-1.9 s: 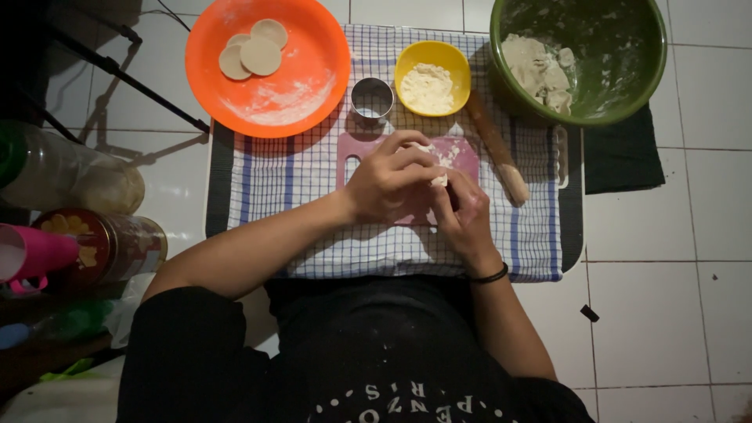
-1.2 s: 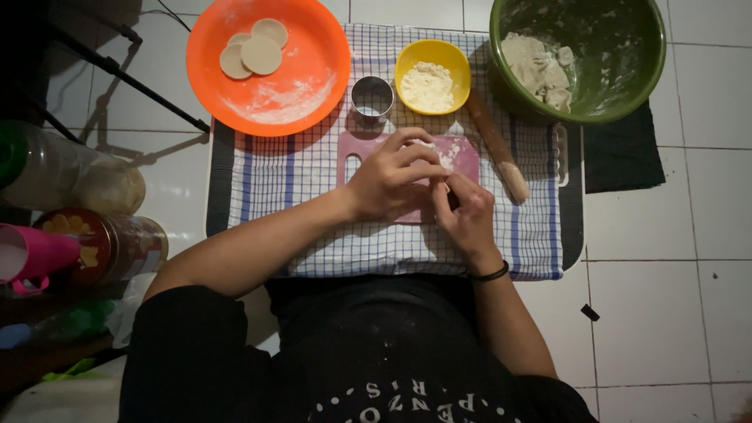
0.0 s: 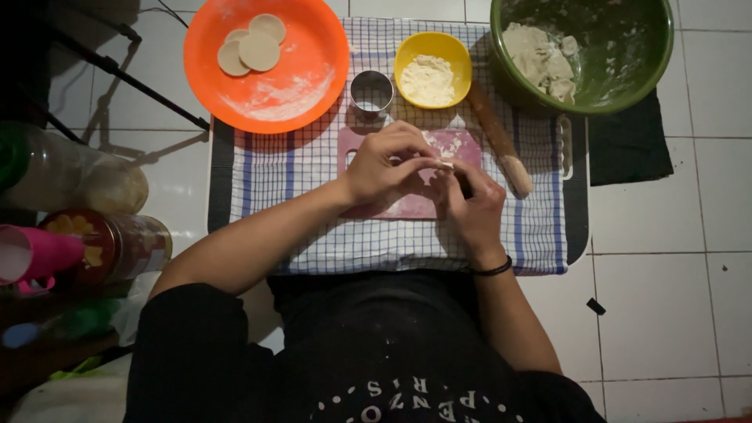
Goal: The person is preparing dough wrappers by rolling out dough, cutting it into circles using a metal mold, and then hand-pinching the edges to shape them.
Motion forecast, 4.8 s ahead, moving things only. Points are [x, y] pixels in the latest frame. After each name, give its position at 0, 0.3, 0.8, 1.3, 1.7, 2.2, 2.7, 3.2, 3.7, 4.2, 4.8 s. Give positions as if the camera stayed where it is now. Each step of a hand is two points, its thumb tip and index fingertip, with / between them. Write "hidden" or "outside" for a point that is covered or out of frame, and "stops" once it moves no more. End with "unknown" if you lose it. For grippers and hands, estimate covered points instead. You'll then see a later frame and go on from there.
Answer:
small flattened dough piece: [445, 166] [442, 168] [441, 167] [439, 166] [437, 168] [437, 169] [436, 171] [436, 172] [437, 175] [428, 171] [439, 166]
right hand: [445, 171]/[443, 164] [445, 176]/[444, 159] [440, 170]/[446, 164] [437, 171]/[444, 170] [445, 171]/[441, 169] [436, 178]/[458, 144] [414, 184]/[437, 168] [430, 176]/[436, 171] [435, 179]/[433, 178] [429, 176]/[432, 175] [437, 171]/[435, 172]

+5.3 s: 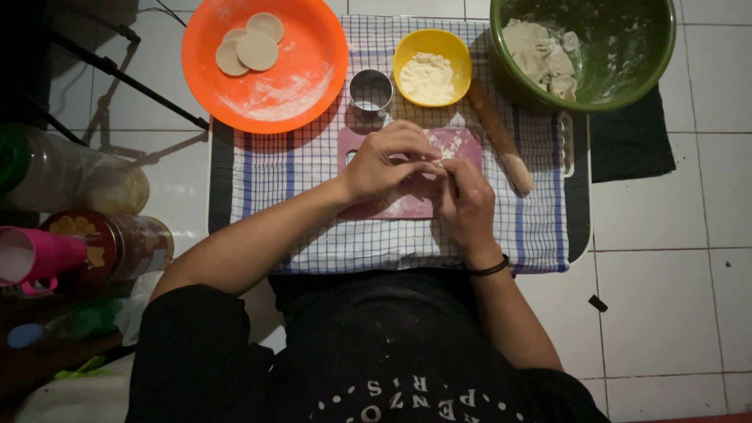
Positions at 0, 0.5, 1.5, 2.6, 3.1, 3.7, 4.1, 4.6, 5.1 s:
small flattened dough piece: [436, 166] [435, 168] [430, 162] [436, 166] [432, 165] [450, 179] [445, 178] [440, 174] [434, 178]
left hand: [436, 170]/[436, 158] [435, 175]/[440, 164] [433, 162]/[436, 145] [437, 166]/[437, 164] [437, 163]/[433, 162] [439, 172]/[439, 175] [439, 179]/[442, 171] [436, 181]/[440, 170] [438, 174]/[431, 171]
right hand: [439, 168]/[434, 168] [439, 171]/[437, 173] [425, 173]/[429, 163] [437, 171]/[429, 177] [422, 173]/[426, 173] [438, 171]/[444, 194] [433, 178]/[446, 203] [427, 180]/[437, 194] [411, 185]/[431, 190]

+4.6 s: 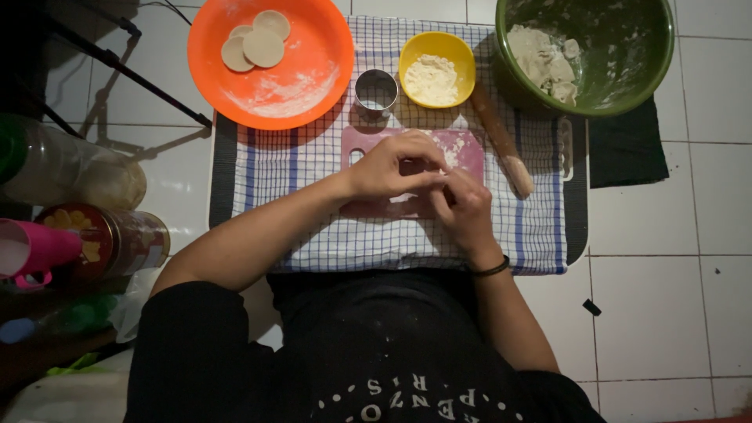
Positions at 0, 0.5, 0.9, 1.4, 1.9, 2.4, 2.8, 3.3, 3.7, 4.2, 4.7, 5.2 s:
left hand: [439, 181]/[442, 170] [441, 174]/[434, 171] [443, 161]/[445, 154] [438, 171]/[439, 161] [439, 165]/[437, 162] [437, 167]/[439, 160] [436, 168]/[438, 165] [442, 166]/[441, 160] [439, 165]/[437, 163] [442, 163]/[442, 157] [443, 181]/[442, 172] [444, 170]/[448, 161]
right hand: [430, 180]/[440, 193] [414, 184]/[434, 189] [428, 173]/[433, 178] [433, 177]/[432, 176] [429, 176]/[432, 175] [431, 175]/[430, 172] [430, 177]/[430, 172] [436, 172]/[435, 175] [435, 174]/[435, 175] [439, 168]/[441, 169] [433, 179]/[434, 176] [438, 176]/[441, 178]

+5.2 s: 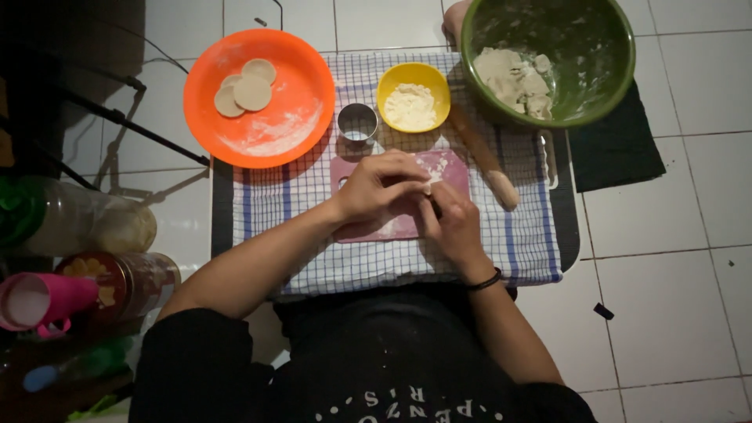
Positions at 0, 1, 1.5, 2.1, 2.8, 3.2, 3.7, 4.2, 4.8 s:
left hand: [425, 190]/[427, 182] [430, 181]/[427, 176] [425, 187]/[427, 181] [424, 180]/[426, 170] [422, 186]/[423, 184] [425, 184]/[426, 175] [422, 188]/[425, 183] [424, 194]/[416, 189] [426, 173]/[426, 175]
right hand: [420, 196]/[423, 198] [423, 187]/[428, 186] [425, 189]/[424, 187] [418, 188]/[418, 190] [415, 194]/[414, 191] [417, 194]/[417, 192] [419, 194]/[414, 191] [419, 195]/[417, 195] [424, 190]/[427, 184]

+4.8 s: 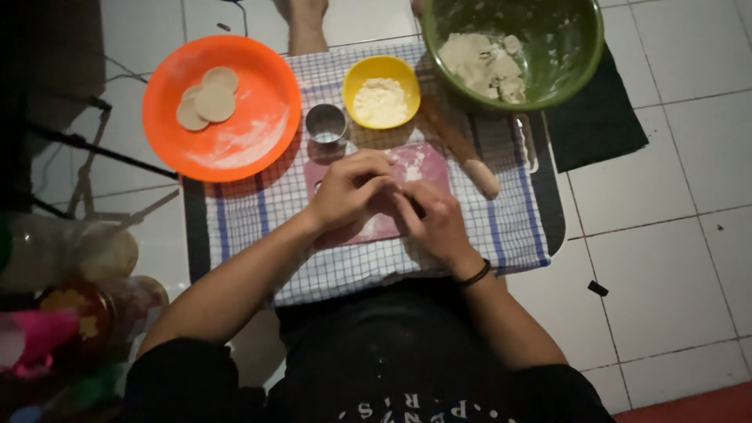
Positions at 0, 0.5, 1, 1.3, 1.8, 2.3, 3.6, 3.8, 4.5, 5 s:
small flattened dough piece: [396, 187] [415, 169] [423, 160] stops
large dough lump: [469, 61] [469, 61] [469, 61] [469, 61] [491, 79] [498, 70] [505, 59] [507, 56] [499, 58] [499, 57]
left hand: [392, 181]/[392, 183] [407, 184]/[412, 166] [466, 72]/[463, 59] [486, 55]/[474, 53] [490, 78]/[491, 44] [491, 71]/[483, 62] [504, 56]/[504, 46] [504, 56]/[499, 46] [502, 51]/[492, 45] [501, 59]/[487, 51]
right hand: [393, 197]/[395, 191] [467, 172]/[466, 161] [575, 47]/[573, 27] [521, 73]/[513, 42] [515, 77]/[510, 65] [518, 63]/[515, 49] [541, 43]/[535, 29] [545, 37]/[541, 26] [526, 54]/[526, 27] [530, 45]/[525, 29]

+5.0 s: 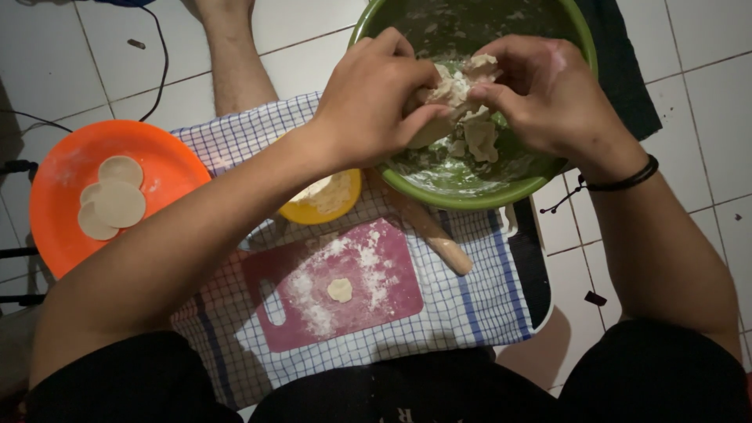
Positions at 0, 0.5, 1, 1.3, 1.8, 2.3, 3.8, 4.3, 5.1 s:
small torn dough chunk: [482, 69] [495, 50] [479, 71] [475, 76] [470, 79] [471, 77] [319, 286] [311, 284] [310, 279]
large dough lump: [439, 105] [427, 129] [417, 117] stops
left hand: [440, 111]/[420, 103] [429, 138]/[425, 122] [456, 105]/[437, 97] [461, 94]/[469, 67] [462, 75]/[462, 74] [468, 99]/[466, 69] [318, 301]/[306, 281] [307, 313]/[303, 280] [308, 281]/[297, 267]
right hand: [476, 95]/[468, 72] [481, 77]/[479, 53] [476, 91]/[477, 45] [475, 103]/[472, 44] [468, 121]/[464, 39] [481, 94]/[476, 45] [323, 292]/[317, 281] [324, 279]/[328, 271] [319, 286]/[310, 267]

